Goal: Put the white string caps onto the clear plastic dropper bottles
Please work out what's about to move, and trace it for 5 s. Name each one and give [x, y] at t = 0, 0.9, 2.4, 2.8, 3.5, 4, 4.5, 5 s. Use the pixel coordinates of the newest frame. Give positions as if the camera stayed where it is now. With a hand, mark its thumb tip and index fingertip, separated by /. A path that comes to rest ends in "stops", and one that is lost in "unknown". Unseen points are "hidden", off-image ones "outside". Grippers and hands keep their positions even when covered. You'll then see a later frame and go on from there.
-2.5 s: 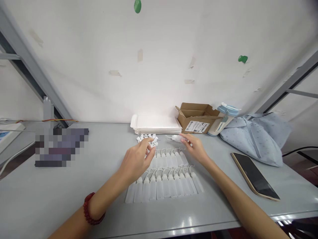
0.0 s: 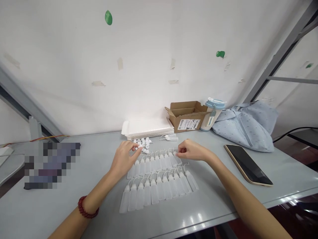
clear plastic dropper bottle: [177, 157] [161, 167] [160, 159] [163, 160] [162, 163] [162, 162] [164, 162] [162, 164]
white string cap: [139, 148] [152, 158] [151, 157] [154, 159] [154, 163] [156, 163] [156, 163] [154, 167]
left hand: [141, 147]/[140, 149] [151, 157]/[155, 157] [150, 155]/[153, 159] [152, 159]/[155, 161] [154, 159]/[148, 174] [156, 164]/[159, 165] [155, 165]/[159, 162] [155, 159]/[150, 175]
right hand: [178, 154]/[184, 158] [158, 169]/[159, 173] [159, 157]/[154, 158] [160, 153]/[160, 155] [155, 163]/[156, 164] [157, 160]/[163, 166] [160, 153]/[161, 161] [158, 157]/[160, 163]

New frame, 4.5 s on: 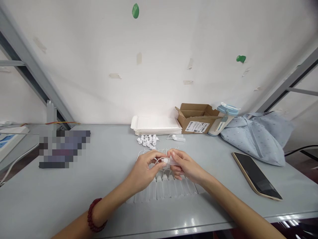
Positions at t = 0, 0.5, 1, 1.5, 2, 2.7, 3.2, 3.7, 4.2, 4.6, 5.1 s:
clear plastic dropper bottle: [172, 161] [170, 162] [175, 152] [181, 149] [176, 151] [172, 157] [173, 157] [173, 161] [174, 164] stops
white string cap: [165, 161] [164, 165] [184, 187] [186, 189] [166, 155] [165, 155] [165, 154] [167, 159] [168, 163] stops
left hand: [165, 162]/[169, 160] [166, 156]/[159, 171] [165, 159]/[162, 169] [188, 201]/[186, 190] [171, 158]/[169, 157] [168, 156]/[170, 156] [167, 156]/[172, 156] [169, 161]/[167, 171] [169, 165]/[165, 177] [170, 162]/[168, 177] [170, 167]/[173, 167]
right hand: [171, 151]/[171, 159] [170, 155]/[169, 161] [175, 144]/[176, 151] [180, 140]/[180, 146] [176, 143]/[179, 152] [169, 154]/[170, 154] [169, 156]/[173, 159] [169, 151]/[175, 161] [171, 149]/[169, 157] stops

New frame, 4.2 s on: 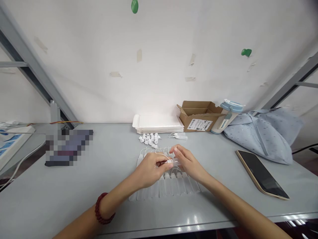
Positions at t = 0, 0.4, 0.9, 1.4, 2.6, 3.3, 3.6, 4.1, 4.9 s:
clear plastic dropper bottle: [175, 162] [177, 161] [178, 161] [173, 153] [173, 155] [173, 153] [173, 155] [181, 136] [181, 139]
white string cap: [169, 161] [172, 160] [172, 162] [166, 153] [168, 159] [168, 155] [169, 158] [176, 136] [176, 138]
left hand: [171, 163]/[167, 176] [172, 161]/[170, 176] [172, 165]/[175, 165] [168, 156]/[169, 157] [170, 151]/[168, 169] [172, 156]/[169, 167] [170, 153]/[168, 167] [150, 143]/[153, 142] [155, 146]/[158, 144]
right hand: [173, 148]/[171, 156] [174, 145]/[173, 158] [174, 146]/[173, 158] [174, 149]/[171, 152] [175, 149]/[173, 153] [177, 146]/[175, 152] [175, 148]/[172, 152] [185, 136]/[182, 135] [183, 139]/[184, 139]

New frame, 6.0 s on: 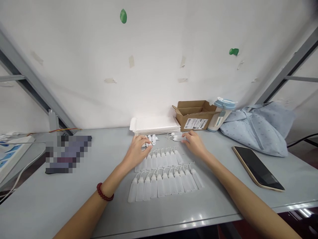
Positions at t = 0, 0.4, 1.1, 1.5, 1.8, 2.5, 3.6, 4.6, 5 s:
clear plastic dropper bottle: [179, 157] [179, 157] [179, 157] [179, 157] [178, 157] [179, 155] [174, 145] [170, 156] [171, 156]
white string cap: hidden [148, 145] [149, 145] [150, 146] [150, 147] [157, 150] [160, 149] [160, 151] [164, 155]
left hand: [151, 145]/[152, 145] [151, 145]/[153, 144] [152, 146]/[154, 145] [153, 147]/[155, 146] [154, 148]/[156, 147] [157, 151]/[159, 150] [160, 150]/[162, 148] [160, 151]/[165, 149] [164, 154]/[169, 160]
right hand: [183, 140]/[182, 137] [182, 141]/[182, 137] [180, 141]/[179, 137] [181, 145]/[181, 147] [179, 154]/[181, 155] [178, 152]/[183, 155] [172, 146]/[174, 147] [167, 149]/[165, 149] [168, 148]/[169, 149]

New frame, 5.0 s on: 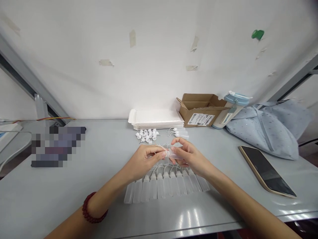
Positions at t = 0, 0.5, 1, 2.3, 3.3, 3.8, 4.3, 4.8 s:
left hand: [166, 152]/[172, 160] [169, 158]/[168, 169] [169, 153]/[166, 169] [169, 156]/[171, 157] [166, 153]/[167, 158] [167, 156]/[165, 166] [167, 152]/[168, 161] [168, 155]/[163, 166]
right hand: [172, 146]/[173, 147] [170, 148]/[171, 150] [171, 145]/[173, 151] [171, 144]/[173, 150] [172, 145]/[171, 151] [172, 144]/[174, 152] [172, 145]/[175, 151] [171, 148]/[173, 156]

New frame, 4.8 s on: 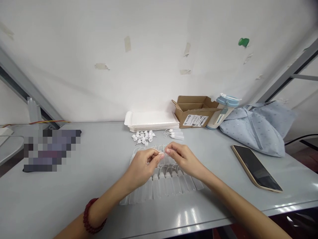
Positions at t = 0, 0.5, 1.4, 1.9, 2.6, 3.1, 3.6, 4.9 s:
clear plastic dropper bottle: [167, 155] [169, 151] [177, 136] [179, 139] stops
white string cap: [162, 154] [162, 152] [172, 136] [173, 139] stops
clear plastic dropper bottle: hidden hidden [172, 156] [172, 156] [172, 156] [172, 156] [173, 151] [168, 149]
white string cap: hidden hidden hidden hidden hidden [150, 145] [153, 148] [159, 148]
left hand: [163, 154]/[158, 166] [163, 152]/[160, 160] [148, 142]/[148, 141] [146, 143]/[147, 143] [147, 141]/[146, 144] [152, 145]/[152, 147] [154, 148]/[154, 149] [159, 151]/[163, 147]
right hand: [166, 148]/[168, 156] [166, 147]/[168, 153] [180, 133]/[181, 136] [178, 138]/[179, 138] [179, 140]/[181, 138] [175, 148]/[176, 147] [173, 153]/[181, 157] [168, 153]/[168, 150]

